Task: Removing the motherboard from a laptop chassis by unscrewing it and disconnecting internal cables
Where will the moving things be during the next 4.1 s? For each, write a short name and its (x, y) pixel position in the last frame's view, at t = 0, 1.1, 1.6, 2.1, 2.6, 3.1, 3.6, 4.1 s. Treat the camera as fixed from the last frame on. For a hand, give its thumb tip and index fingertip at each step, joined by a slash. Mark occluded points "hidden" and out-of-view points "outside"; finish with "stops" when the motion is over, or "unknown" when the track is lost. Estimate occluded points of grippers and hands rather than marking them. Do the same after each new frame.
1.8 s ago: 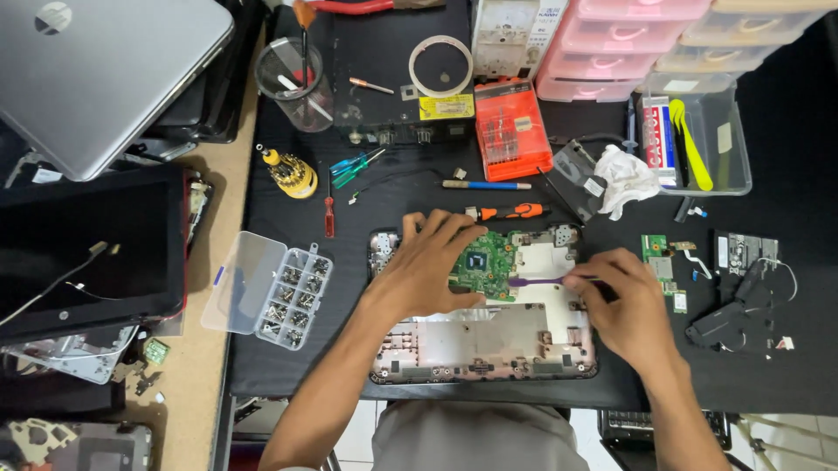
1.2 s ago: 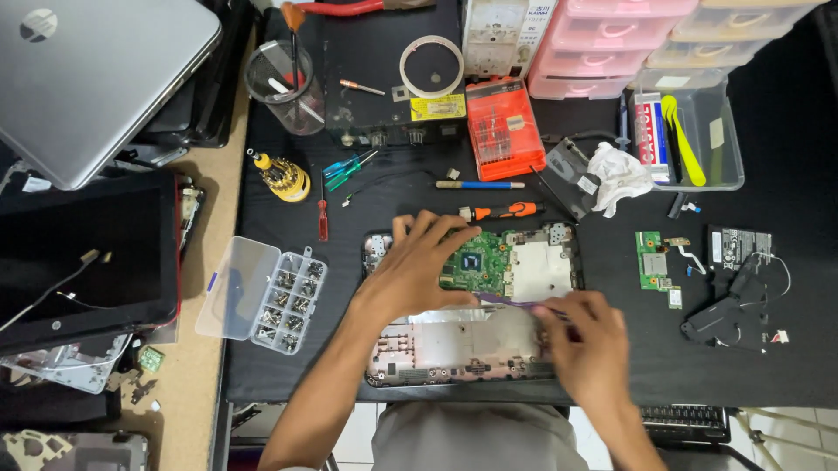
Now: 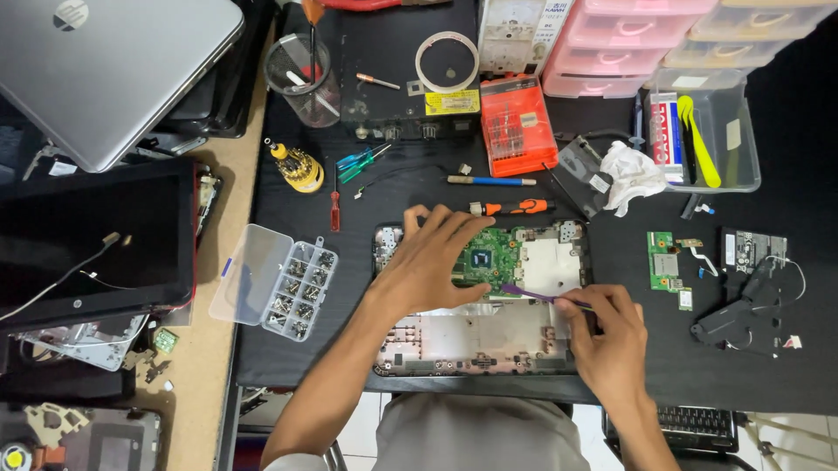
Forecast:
purple toothbrush: (545, 298) (544, 299) (543, 292) (530, 284) (560, 259) (545, 268) (613, 232) (743, 225)
left hand: (488, 288)/(490, 221) (486, 287)/(493, 221) (482, 300)/(493, 220) (478, 301)/(497, 222) (479, 301)/(498, 226) (478, 301)/(497, 223) (479, 300)/(498, 223) (487, 298)/(501, 221)
right hand: (564, 305)/(562, 300) (560, 306)/(560, 301) (563, 296)/(560, 292) (542, 282)/(540, 288) (577, 257)/(580, 255) (565, 263)/(561, 262) (623, 237)/(615, 241) (709, 230)/(725, 249)

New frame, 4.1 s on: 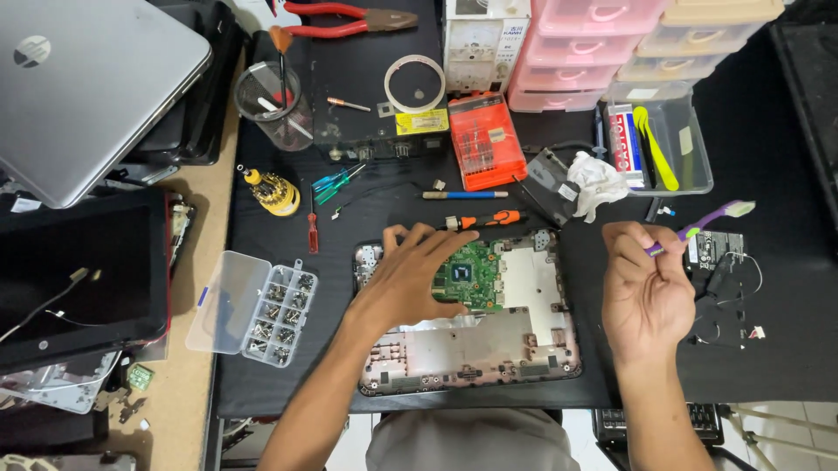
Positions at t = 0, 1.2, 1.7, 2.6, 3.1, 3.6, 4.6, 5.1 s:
purple toothbrush: (698, 226) (682, 226) (669, 235) (525, 253) (538, 248) (513, 246) (482, 266) (461, 292)
left hand: (467, 311)/(476, 235) (466, 310)/(475, 236) (466, 311)/(476, 237) (460, 312)/(471, 239) (465, 310)/(473, 237) (460, 311)/(468, 239) (432, 303)/(428, 248) (431, 299)/(435, 237)
right hand: (669, 233)/(684, 250) (661, 245)/(667, 273) (654, 243)/(656, 274) (543, 253)/(542, 250) (556, 247)/(552, 238) (527, 246)/(529, 241) (500, 272)/(495, 268) (479, 337)/(474, 301)

